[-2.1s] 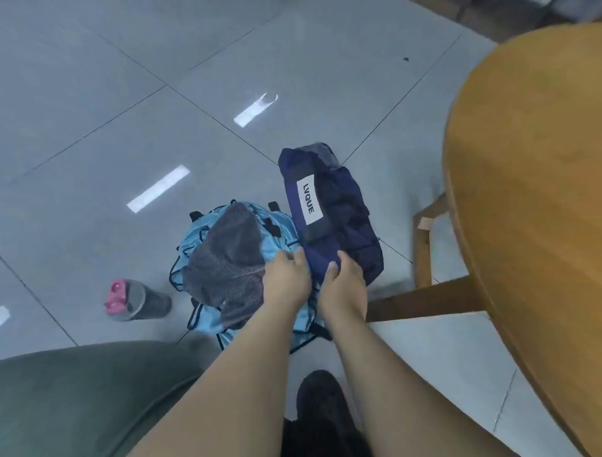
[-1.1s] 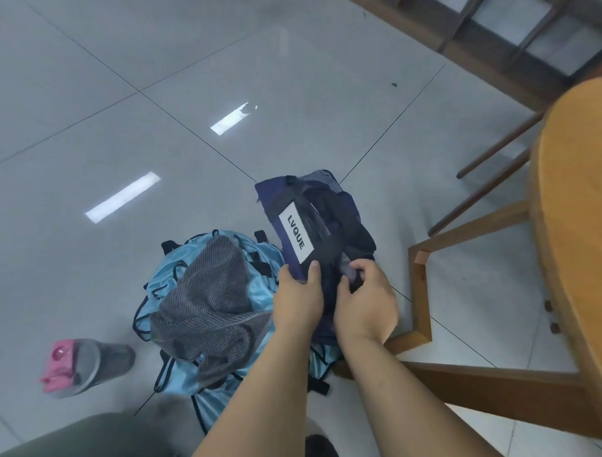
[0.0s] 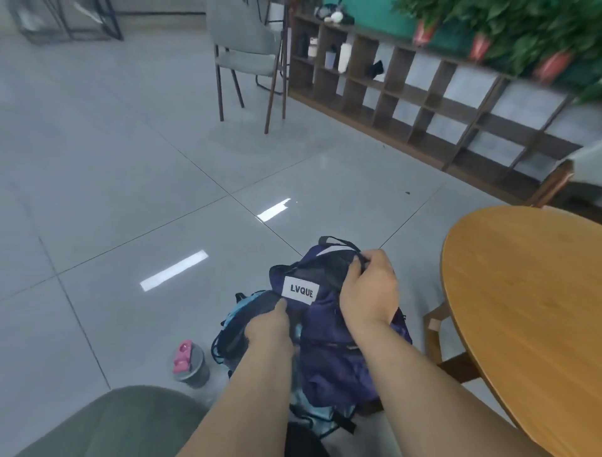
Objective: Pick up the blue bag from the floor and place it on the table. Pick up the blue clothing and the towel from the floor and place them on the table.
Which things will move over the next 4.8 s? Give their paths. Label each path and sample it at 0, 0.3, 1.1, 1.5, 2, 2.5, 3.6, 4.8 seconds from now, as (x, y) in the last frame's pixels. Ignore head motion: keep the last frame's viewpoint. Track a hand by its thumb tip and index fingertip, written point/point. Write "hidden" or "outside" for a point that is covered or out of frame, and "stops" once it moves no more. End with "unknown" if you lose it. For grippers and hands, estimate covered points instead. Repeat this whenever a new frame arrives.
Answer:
navy blue duffel bag: (329, 325) (330, 347) (497, 379) outside hidden hidden hidden hidden
left hand: (289, 298)/(283, 317) (282, 293)/(270, 301) (428, 268)/(435, 271) unknown
right hand: (362, 259)/(362, 258) (379, 243)/(378, 245) outside unknown

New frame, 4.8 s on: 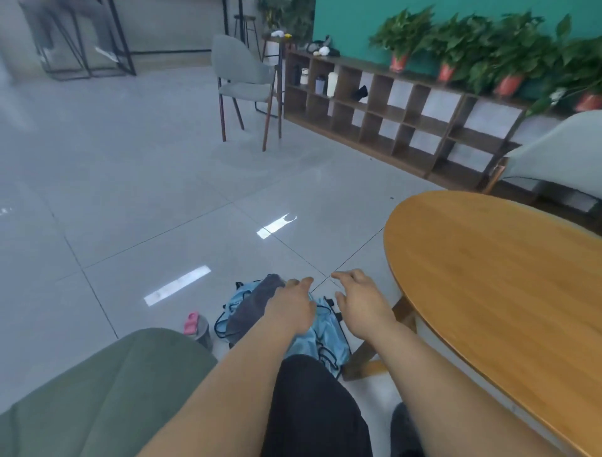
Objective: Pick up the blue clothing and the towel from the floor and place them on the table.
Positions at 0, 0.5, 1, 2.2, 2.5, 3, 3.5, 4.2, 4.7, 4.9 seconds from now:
pile of light blue sports vests: (315, 330) (315, 330) (288, 312) (292, 313) (289, 305) (292, 243) (434, 149) outside (591, 245) (568, 255)
gray striped towel: (252, 306) (252, 306) (270, 313) (276, 338) (267, 340) (261, 277) (336, 164) (503, 223) (490, 241) (477, 245)
left hand: (313, 299)/(310, 276) (274, 315)/(272, 296) (275, 301)/(258, 291) (277, 305)/(263, 312) (264, 310)/(262, 320) (257, 235)/(257, 248) (347, 103)/(345, 123) (561, 164)/(534, 182) (553, 171)/(527, 161) (542, 214)/(536, 206)
right hand: (340, 291)/(336, 271) (309, 322)/(315, 303) (300, 317)/(323, 316) (295, 322)/(307, 321) (283, 310)/(286, 312) (285, 243)/(287, 248) (400, 125)/(403, 125) (601, 198)/outside (575, 232)/outside (571, 249)/(595, 214)

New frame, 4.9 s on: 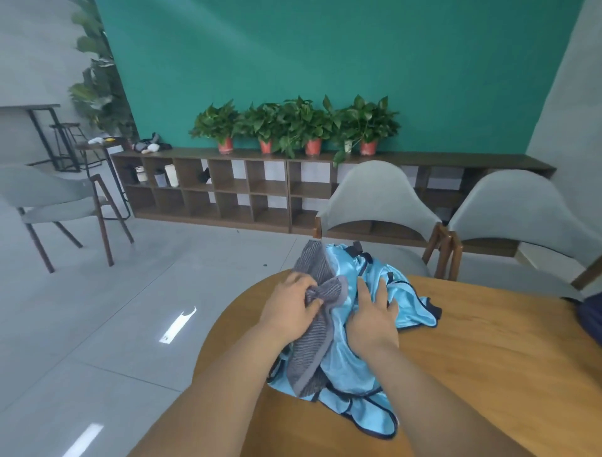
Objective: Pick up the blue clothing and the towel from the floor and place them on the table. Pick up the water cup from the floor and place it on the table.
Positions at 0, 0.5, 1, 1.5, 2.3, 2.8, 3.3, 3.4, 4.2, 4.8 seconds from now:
pile of light blue sports vests: (353, 335) (346, 335) (335, 322) (354, 306) stops
gray striped towel: (312, 320) (284, 307) (275, 316) (273, 302) stops
gray shaker bottle with pink cap: outside outside outside outside outside outside outside outside outside (167, 359)
left hand: (322, 298)/(317, 289) (304, 291)/(294, 279) (287, 289)/(279, 271) (187, 352)/(186, 321) outside outside outside outside outside (172, 371)/(134, 333)
right hand: (361, 317)/(364, 275) (330, 297)/(347, 274) (321, 295)/(337, 272) (206, 345)/(213, 314) outside outside outside outside outside (165, 389)/(189, 355)

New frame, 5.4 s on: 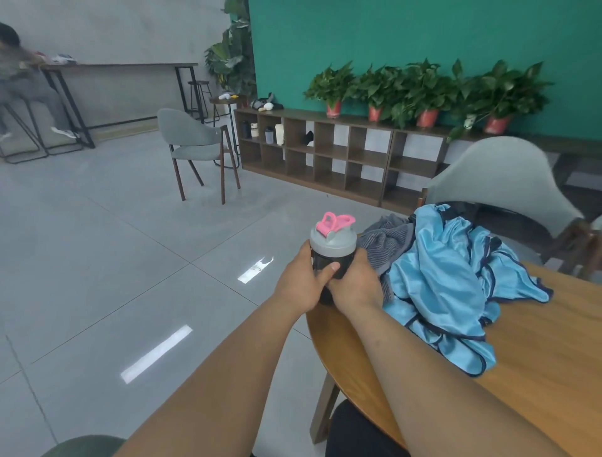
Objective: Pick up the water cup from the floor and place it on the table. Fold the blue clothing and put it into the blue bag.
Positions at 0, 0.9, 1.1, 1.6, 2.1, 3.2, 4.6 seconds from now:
light blue vest with dark trim: hidden hidden hidden (454, 320) (448, 310) outside outside
left hand: (338, 264)/(322, 242) (372, 316)/(370, 292) (422, 346)/(420, 317) (420, 309)/(436, 277) (408, 274)/(425, 252) (584, 369)/(582, 319) outside/(591, 383)
right hand: (325, 271)/(347, 259) (401, 338)/(425, 310) (465, 378)/(490, 345) (466, 312)/(481, 282) (454, 252)/(460, 268) outside outside

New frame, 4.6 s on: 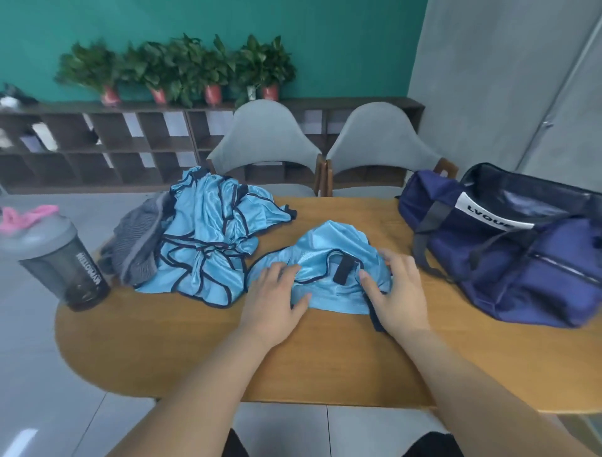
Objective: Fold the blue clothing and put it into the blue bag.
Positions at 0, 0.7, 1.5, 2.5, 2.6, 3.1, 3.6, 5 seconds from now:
light blue vest with dark trim: (325, 269) (336, 289) (351, 296) (351, 273) (336, 265) (334, 280) (329, 270) (346, 258)
left hand: (307, 290)/(297, 265) (262, 252)/(266, 249) (327, 195)/(322, 171) (273, 140)/(275, 140) (289, 144)/(265, 138) (320, 279)/(310, 255) (308, 287)/(300, 262) (291, 301)/(296, 288)
right hand: (362, 275)/(378, 252) (417, 241)/(412, 247) (330, 213)/(326, 211) (401, 155)/(391, 159) (386, 152)/(400, 145) (343, 274)/(355, 258) (335, 282)/(340, 269) (355, 292)/(360, 283)

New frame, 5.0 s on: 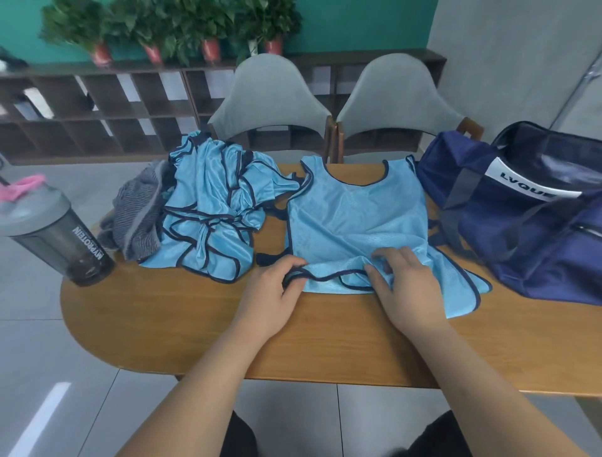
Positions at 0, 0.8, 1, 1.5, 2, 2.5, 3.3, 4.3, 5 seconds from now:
light blue vest with dark trim: (362, 231) (360, 235) (358, 231) (351, 230) (353, 232) (355, 233) (356, 236) (361, 230) (366, 188)
left hand: (303, 277)/(307, 262) (295, 264)/(297, 254) (282, 252)/(282, 243) (269, 242)/(269, 233) (267, 249)/(267, 239) (273, 246)/(269, 240) (270, 248)/(264, 242) (257, 206)/(258, 205) (224, 139)/(223, 139)
right hand: (371, 267)/(376, 258) (354, 283)/(354, 274) (379, 285)/(370, 259) (418, 254)/(418, 239) (443, 269)/(436, 256) (462, 267)/(462, 259) (461, 281)/(461, 292) (472, 240)/(474, 233) (527, 151)/(516, 137)

